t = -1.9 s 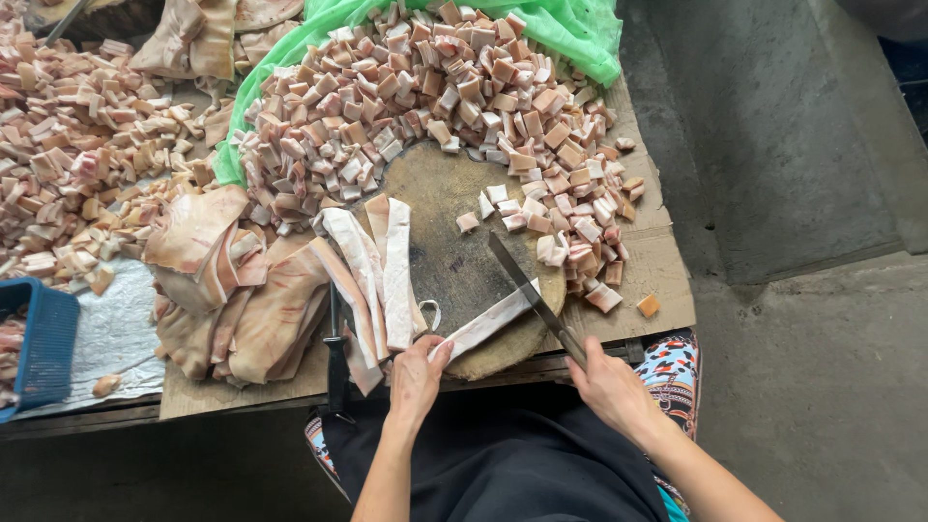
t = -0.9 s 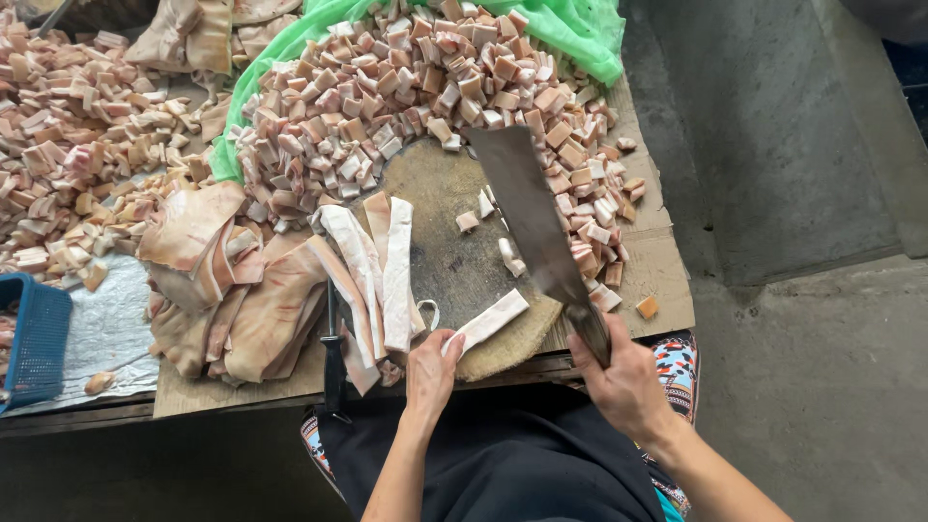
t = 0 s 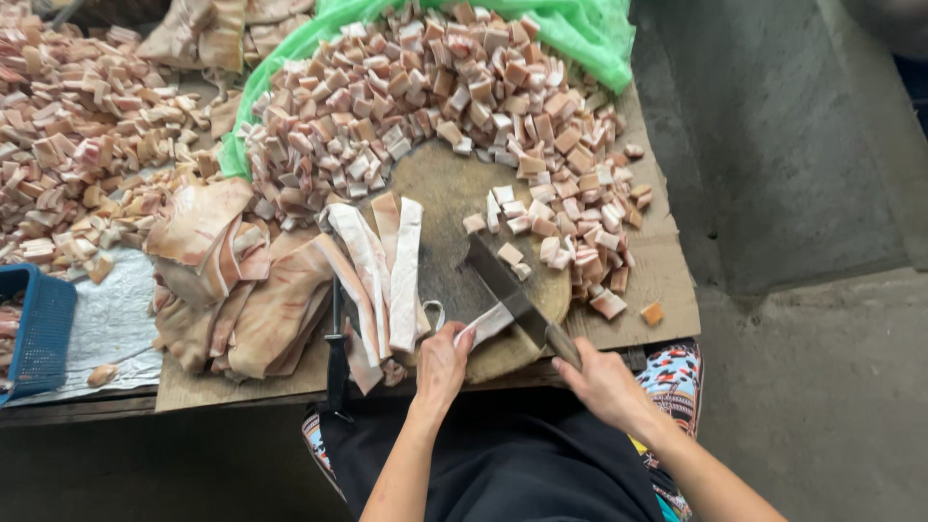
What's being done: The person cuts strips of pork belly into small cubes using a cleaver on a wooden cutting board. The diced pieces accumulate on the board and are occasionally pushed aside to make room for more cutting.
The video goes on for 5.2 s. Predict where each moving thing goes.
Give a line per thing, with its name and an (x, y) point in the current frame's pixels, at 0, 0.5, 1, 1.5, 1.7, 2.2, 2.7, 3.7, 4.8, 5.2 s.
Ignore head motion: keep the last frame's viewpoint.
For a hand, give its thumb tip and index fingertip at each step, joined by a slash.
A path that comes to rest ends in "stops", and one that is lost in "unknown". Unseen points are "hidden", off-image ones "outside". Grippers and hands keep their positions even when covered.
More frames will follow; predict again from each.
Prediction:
steel cleaver with wooden handle: (516, 299) (507, 316) (511, 283) (521, 260) (504, 311) (505, 279) (547, 271) (572, 311) (573, 265) (558, 284)
white pork belly strip: (405, 276) (405, 276) (405, 276) (405, 276) (405, 276) (405, 276) (405, 276) (423, 265) (500, 343) (490, 343)
left hand: (470, 335)/(465, 333) (476, 332)/(464, 328) (471, 338)/(465, 333) (481, 333)/(473, 326) (482, 333)/(475, 329) (483, 331)/(476, 324) (507, 339)/(474, 304) (431, 319)/(396, 306) (452, 362)/(446, 361) (451, 361)/(445, 357)
right hand: (552, 364)/(570, 357) (547, 369)/(566, 362) (549, 366)/(564, 354) (563, 361)/(573, 350) (542, 376)/(558, 364) (550, 378)/(559, 362) (572, 351)/(581, 346) (591, 387)/(605, 379) (596, 374)/(607, 356) (591, 360)/(606, 346)

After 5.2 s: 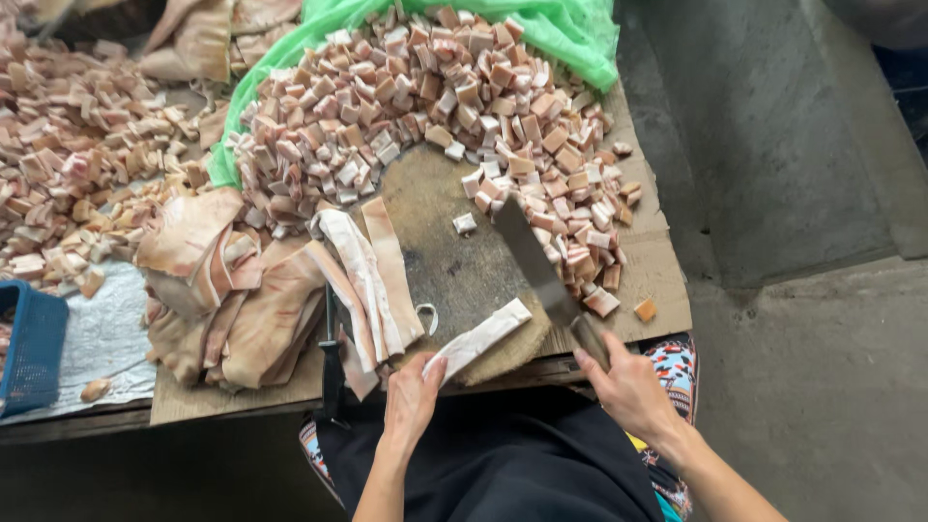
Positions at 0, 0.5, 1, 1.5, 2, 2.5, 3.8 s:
steel cleaver with wooden handle: (545, 280) (519, 298) (506, 302) (497, 304) (505, 286) (519, 247) (514, 251)
white pork belly strip: (477, 341) (473, 341) (469, 333) (472, 330) (482, 327) stops
left hand: (442, 360)/(436, 356) (440, 360)/(437, 357) (444, 346)/(439, 340) (452, 342)/(448, 341) (466, 332)/(459, 332) (476, 323)/(466, 324) (474, 330)/(470, 323)
right hand: (579, 354)/(595, 340) (558, 363)/(570, 346) (544, 362)/(559, 350) (536, 369)/(553, 359) (540, 366)/(553, 352) (555, 360)/(564, 340) (547, 360)/(561, 351)

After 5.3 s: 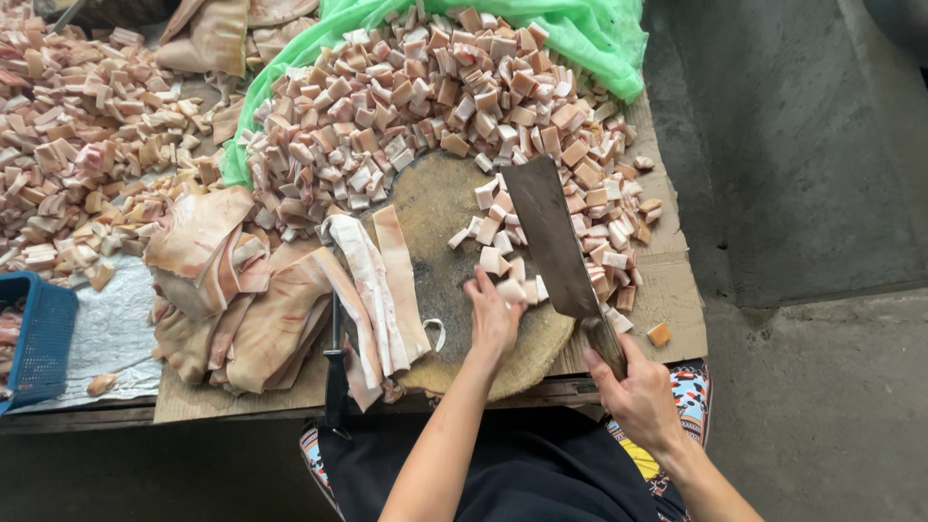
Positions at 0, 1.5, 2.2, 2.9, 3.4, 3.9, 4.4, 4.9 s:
steel cleaver with wooden handle: (560, 258) (581, 315) (565, 256) (540, 263) (529, 254) (524, 276) (516, 307) (508, 305)
pork belly strip with tan skin: (402, 281) (450, 276) (483, 339) (481, 344) (479, 344) (481, 342) (480, 346) (485, 327)
left hand: (518, 303)/(473, 266) (440, 261)/(459, 273) (445, 363)/(436, 360) (450, 369)/(443, 363) (455, 366)/(449, 361) (463, 359)/(456, 354) (466, 355)/(455, 352) (470, 347)/(457, 345)
right hand: (590, 356)/(598, 344) (596, 389)/(604, 395) (606, 370)/(614, 355) (571, 371)/(585, 361) (576, 372)/(587, 353) (570, 367)/(580, 349) (559, 374)/(570, 361) (546, 384)/(561, 369)

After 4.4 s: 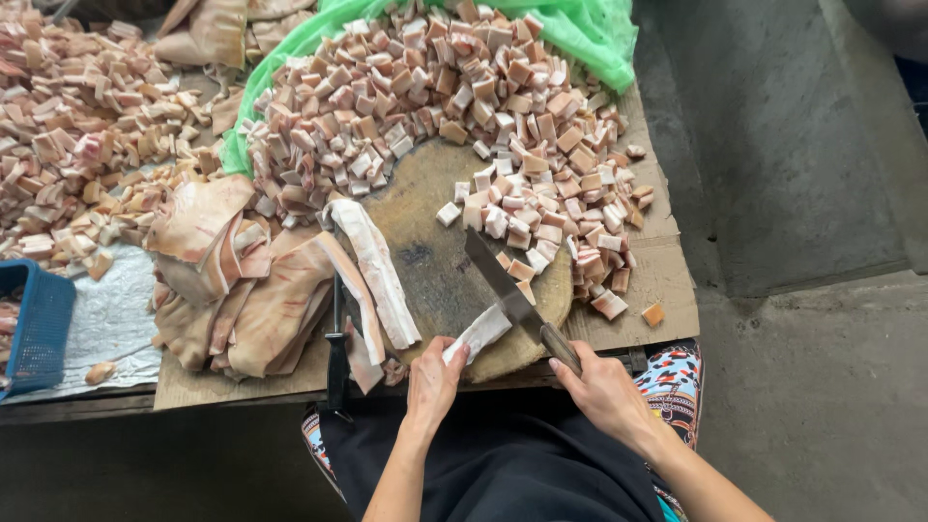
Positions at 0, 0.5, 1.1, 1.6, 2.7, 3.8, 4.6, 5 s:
steel cleaver with wooden handle: (513, 294) (505, 293) (503, 294) (498, 293) (501, 267) (568, 322) stops
pork belly strip with tan skin: (478, 334) (483, 315) (477, 322) (486, 322) (491, 325) hidden hidden hidden
left hand: (465, 342)/(454, 341) (468, 335)/(456, 334) (457, 343)/(447, 336) (465, 334)/(457, 326) (469, 326)/(467, 316) (489, 228)/(463, 193) (507, 310)/(503, 312) (405, 244)/(397, 226)
right hand: (556, 358)/(566, 346) (543, 369)/(557, 354) (545, 366)/(561, 358) (542, 367)/(556, 350) (546, 373)/(556, 354) (592, 399)/(601, 388) (591, 390)/(604, 382) (590, 391)/(603, 382)

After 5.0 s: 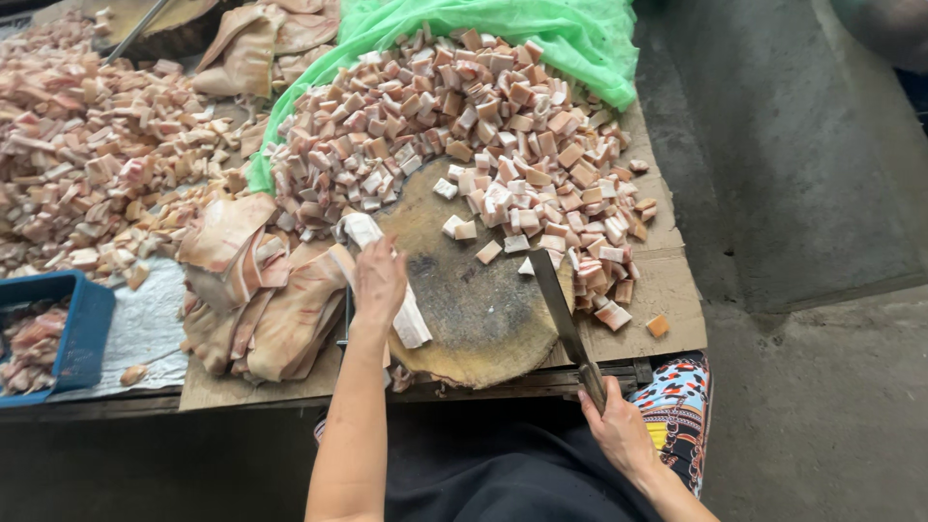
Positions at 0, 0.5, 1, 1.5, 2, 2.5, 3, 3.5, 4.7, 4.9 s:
steel cleaver with wooden handle: (563, 322) (567, 319) (571, 314) (565, 310) (529, 309) (511, 291) (522, 258) (523, 254) (510, 270) (491, 323)
long white pork belly strip: (403, 294) (399, 288) (420, 272) (489, 337) (481, 338) (475, 338) (470, 335) (470, 339) (476, 331) (470, 345)
left hand: (404, 250)/(397, 234) (416, 294)/(381, 295) (429, 308)/(431, 268) (466, 380)/(438, 352) (445, 365)/(434, 362) (444, 360)/(437, 358) (451, 351)/(444, 351) (454, 350)/(445, 349) (477, 330)/(460, 328) (458, 340)/(448, 335)
right hand: (582, 395)/(596, 387) (584, 394)/(599, 389) (584, 391)/(597, 389) (585, 377)/(598, 371) (562, 375)/(581, 363) (550, 372)/(565, 356) (555, 365)/(565, 349) (564, 366)/(576, 349) (544, 372)/(554, 358) (532, 377)/(546, 366)

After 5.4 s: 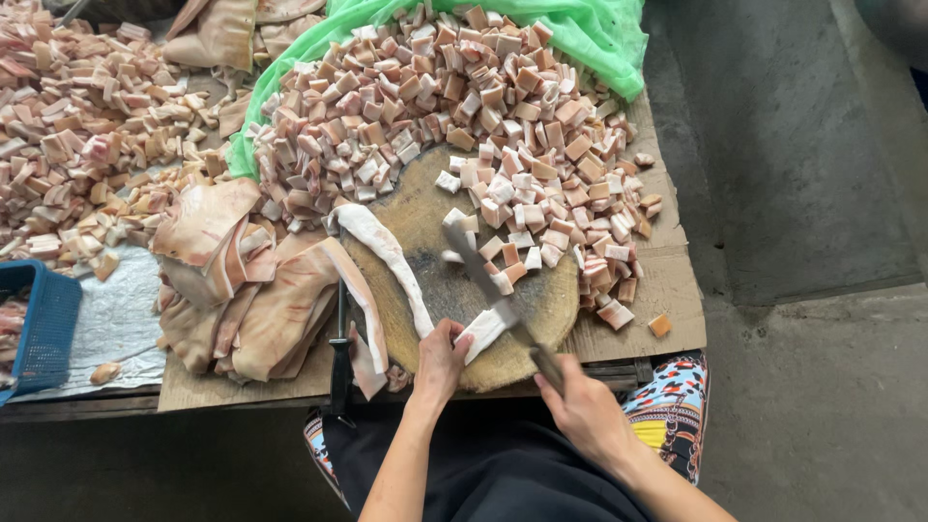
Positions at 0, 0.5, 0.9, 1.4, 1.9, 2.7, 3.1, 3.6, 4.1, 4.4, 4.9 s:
steel cleaver with wooden handle: (494, 297) (519, 262) (501, 295) (497, 315) (557, 293) (562, 302) (564, 295) (586, 293) (575, 298) (571, 265) (540, 266)
long white pork belly strip: (483, 331) (489, 324) (487, 329) (484, 335) (508, 281) hidden hidden hidden hidden hidden hidden
tapered white pork belly strip: (394, 262) (394, 262) (394, 262) (394, 262) (394, 262) (403, 264) (399, 262) (530, 349) (513, 347) (500, 350) (484, 351)
left hand: (467, 334)/(462, 329) (475, 327)/(470, 323) (476, 330)/(473, 326) (484, 341)/(477, 323) (520, 298)/(470, 262) (438, 295)/(411, 302) (424, 252)/(409, 250) (440, 363)/(439, 330) (473, 353)/(453, 356) (457, 362)/(439, 357) (450, 365)/(436, 361)
right hand: (543, 378)/(556, 358) (554, 373)/(563, 359) (554, 380)/(561, 357) (545, 377)/(556, 369) (576, 371)/(591, 362) (578, 377)/(591, 364) (581, 374)/(596, 361) (592, 371)/(604, 358) (597, 372)/(608, 360) (609, 380)/(618, 361) (588, 375)/(596, 354)

